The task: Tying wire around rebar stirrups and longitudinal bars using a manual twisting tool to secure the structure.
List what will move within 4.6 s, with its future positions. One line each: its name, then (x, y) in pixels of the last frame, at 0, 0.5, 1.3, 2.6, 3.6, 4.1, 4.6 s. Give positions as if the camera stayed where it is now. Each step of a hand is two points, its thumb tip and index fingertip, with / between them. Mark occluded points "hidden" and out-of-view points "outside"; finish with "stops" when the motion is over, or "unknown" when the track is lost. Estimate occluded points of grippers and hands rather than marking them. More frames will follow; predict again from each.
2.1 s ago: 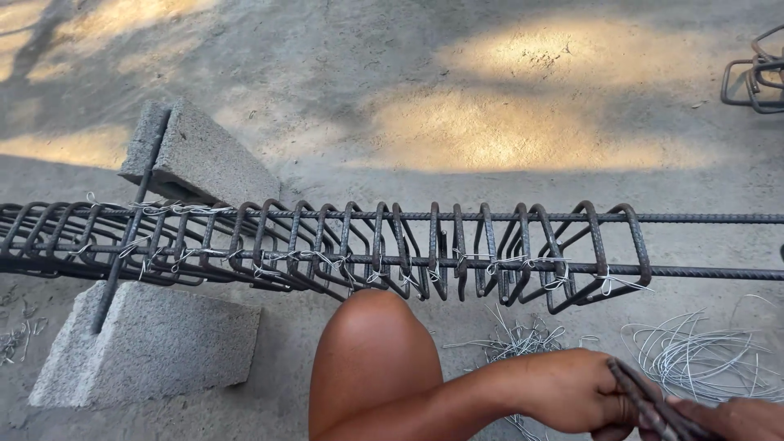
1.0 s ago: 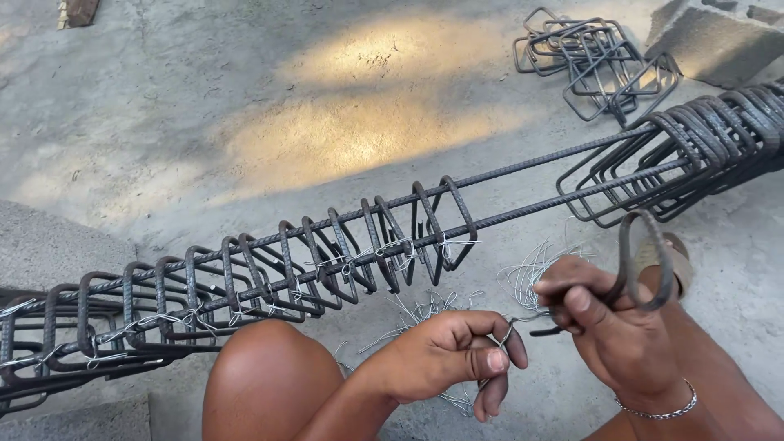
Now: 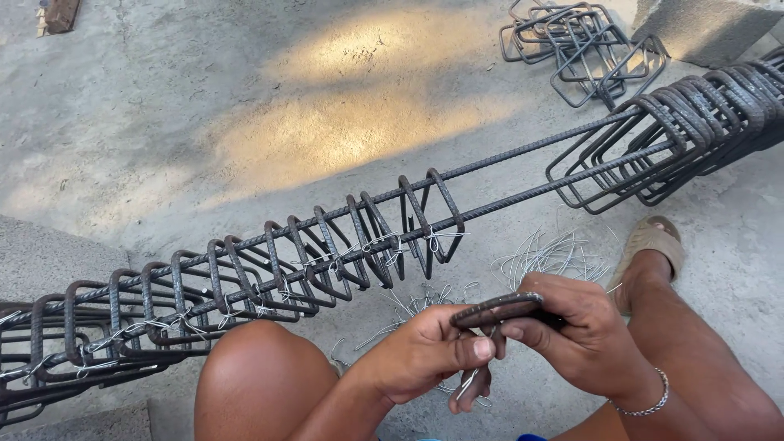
metal wire-twisting hook with loop handle: (502, 321) (503, 320) (519, 327) (498, 319) (541, 280) (501, 289) (505, 272)
short silver tie wire: (480, 358) (496, 357) (475, 345) hidden (494, 299) (487, 313) (493, 307)
left hand: (489, 348)/(493, 353) (503, 378)/(514, 355) (500, 351)/(499, 338) (459, 327)/(460, 327) (486, 313)/(501, 333) (496, 322)/(510, 341) (486, 324)/(508, 314)
right hand: (507, 331)/(503, 324) (497, 330)/(496, 322) (517, 326)/(507, 323) (511, 330)/(489, 333) (512, 295)/(504, 266) (491, 308)/(471, 290) (490, 282)/(483, 273)

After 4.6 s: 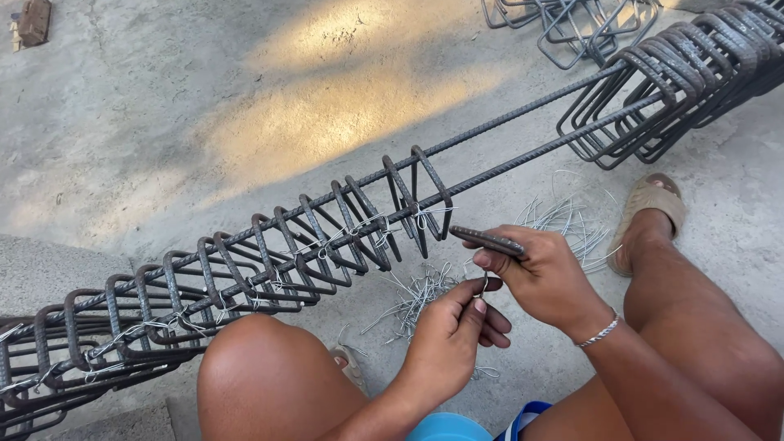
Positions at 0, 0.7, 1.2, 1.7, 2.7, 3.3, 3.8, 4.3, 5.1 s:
metal wire-twisting hook with loop handle: (492, 250) (505, 238) (520, 232) (561, 194) (570, 188) (576, 191) (593, 194) (564, 187) (572, 180)
short silver tie wire: (484, 285) (488, 282) (452, 272) (436, 200) hidden (446, 188) (447, 197) (453, 196) (454, 191)
left hand: (479, 304)/(501, 292) (480, 309)/(494, 281) (451, 276)/(458, 265) (444, 187)/(450, 188) (461, 209)/(466, 214) (456, 207)/(456, 211) (446, 232)/(447, 235) (457, 233)/(455, 237) (456, 234)/(459, 235)
right hand: (478, 261)/(470, 252) (482, 240)/(482, 252) (504, 238)/(505, 197) (549, 210)/(542, 187) (556, 203)/(546, 185) (570, 177)/(551, 172) (710, 163)/(622, 171) (710, 146)/(629, 174) (711, 145)/(645, 178)

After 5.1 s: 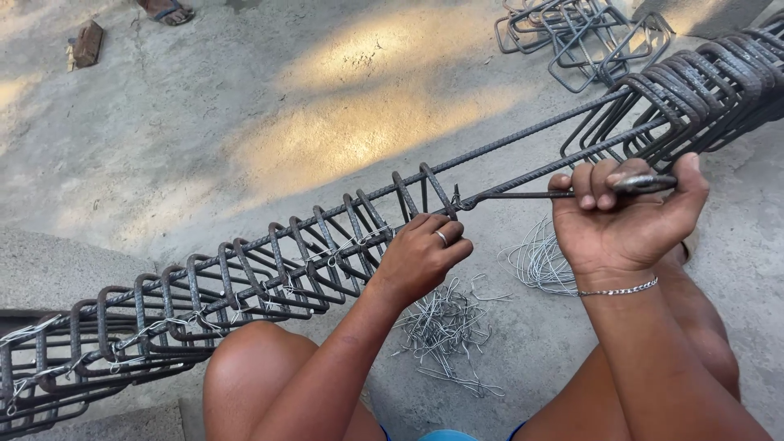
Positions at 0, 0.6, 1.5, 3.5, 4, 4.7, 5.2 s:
metal wire-twisting hook with loop handle: (566, 194) (570, 224) (411, 325) outside outside (440, 346) (409, 439)
short silver tie wire: (456, 201) (467, 203) hidden hidden (370, 293) stops
rectangular rebar stirrup: (439, 202) (439, 202) (440, 218) (385, 264) stops
left hand: (458, 243)/(461, 245) (433, 209)/(446, 207) (466, 213)/(457, 220) (459, 439)/outside (472, 428)/(475, 435) (416, 376)/(417, 367) outside/(411, 439)
right hand: (700, 163)/(635, 194) (667, 212)/(639, 248) (393, 366)/(425, 357) unknown

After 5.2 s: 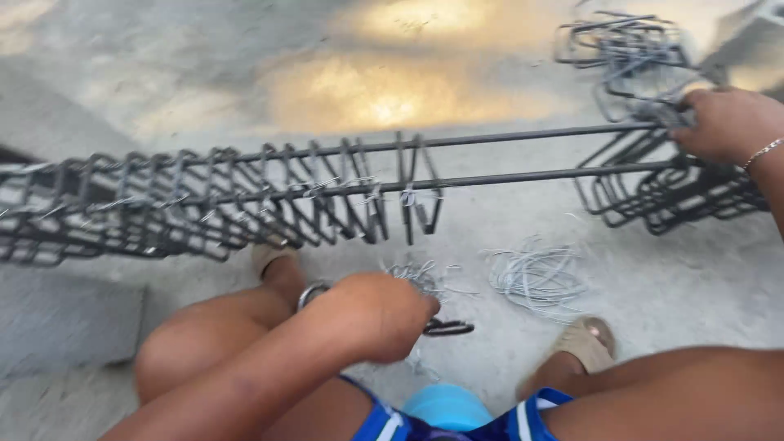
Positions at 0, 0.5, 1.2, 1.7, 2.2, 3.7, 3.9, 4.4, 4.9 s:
metal wire-twisting hook with loop handle: (410, 318) (409, 335) (402, 330) (399, 320) (401, 304) (411, 305) (411, 307) (417, 311) (416, 312)
rectangular rebar stirrup: (637, 165) (672, 168) (561, 197) (565, 149) (556, 170) (465, 170) (465, 171) (475, 182) (475, 182)
rectangular rebar stirrup: (426, 184) (426, 184) (426, 184) (426, 184) (426, 184) (426, 184) (426, 184) (426, 184) (443, 170)
left hand: (397, 325)/(410, 321) (431, 359)/(429, 365) (424, 349)/(432, 345) (418, 335)/(425, 329) (421, 311)/(427, 308) (431, 318)/(433, 318) (430, 319)/(432, 318) (438, 323)/(436, 324) (437, 323)/(435, 325)
right hand: (682, 136)/(691, 114) (722, 139)/(730, 118) (568, 264)/(574, 243) (574, 189)/(595, 196) (585, 150)/(597, 113) (474, 163)/(464, 136) (473, 163)/(463, 135) (464, 152)/(442, 134) (450, 158)/(431, 138)

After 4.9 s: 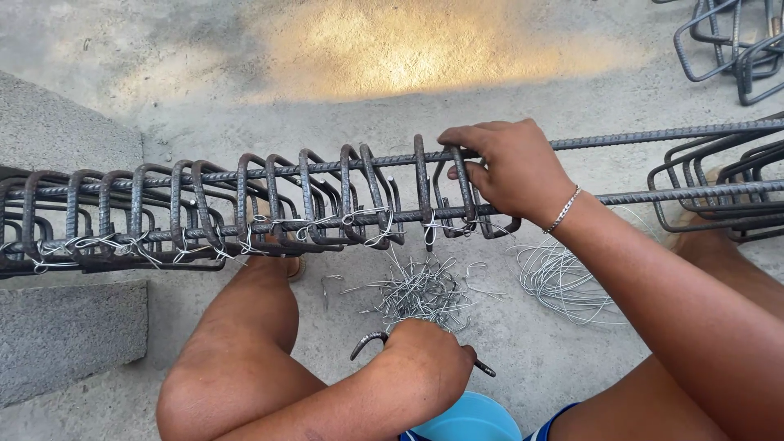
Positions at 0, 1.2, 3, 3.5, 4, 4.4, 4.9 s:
metal wire-twisting hook with loop handle: (424, 349) (424, 346) hidden hidden (646, 275) (630, 283) (629, 282)
rectangular rebar stirrup: (496, 202) (499, 188) (477, 193) stops
left hand: (449, 367)/(447, 363) (444, 373)/(454, 360) (334, 279)/(323, 260) (387, 284)/(387, 272) (393, 273)/(400, 262) (403, 278)/(410, 273) (405, 266)/(406, 263)
right hand: (465, 162)/(440, 137) (522, 234)/(492, 138) unknown

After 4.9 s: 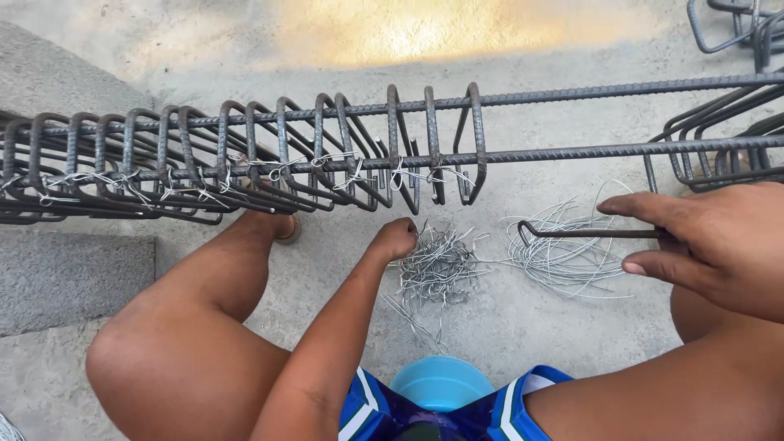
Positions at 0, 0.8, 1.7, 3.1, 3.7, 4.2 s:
metal wire-twisting hook with loop handle: (627, 233) (622, 233) (532, 267) (529, 256) (647, 191) (653, 200)
short silver tie wire: hidden (410, 236) (491, 255) (493, 274) (480, 201) (484, 172)
left hand: (411, 238)/(412, 236) (405, 245)/(412, 240) (498, 229)/(503, 199) (516, 305)/(514, 295) (475, 207)/(465, 205) (491, 161)/(483, 168)
right hand: (637, 265)/(614, 206) (624, 265)/(603, 213) (515, 290)/(513, 268) (524, 277)/(539, 266) (675, 205)/(664, 157) (680, 212)/(676, 166)

